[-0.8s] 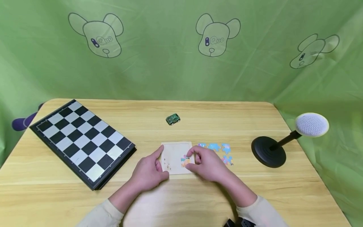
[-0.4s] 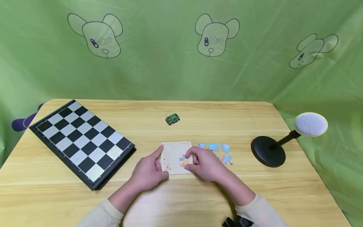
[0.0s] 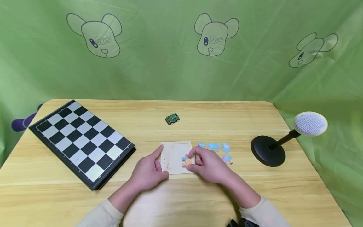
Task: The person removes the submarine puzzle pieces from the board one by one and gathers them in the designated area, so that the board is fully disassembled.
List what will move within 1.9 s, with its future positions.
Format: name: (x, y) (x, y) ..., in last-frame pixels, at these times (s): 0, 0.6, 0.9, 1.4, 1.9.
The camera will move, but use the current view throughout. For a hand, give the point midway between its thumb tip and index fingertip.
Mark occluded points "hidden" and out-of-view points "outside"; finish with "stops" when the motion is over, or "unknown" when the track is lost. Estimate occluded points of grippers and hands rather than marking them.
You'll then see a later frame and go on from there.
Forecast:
orange and blue puzzle piece: (187, 161) (207, 167) (218, 169) (230, 173) (232, 174)
right hand: (196, 162) (215, 167) (227, 170) (238, 172) (240, 173)

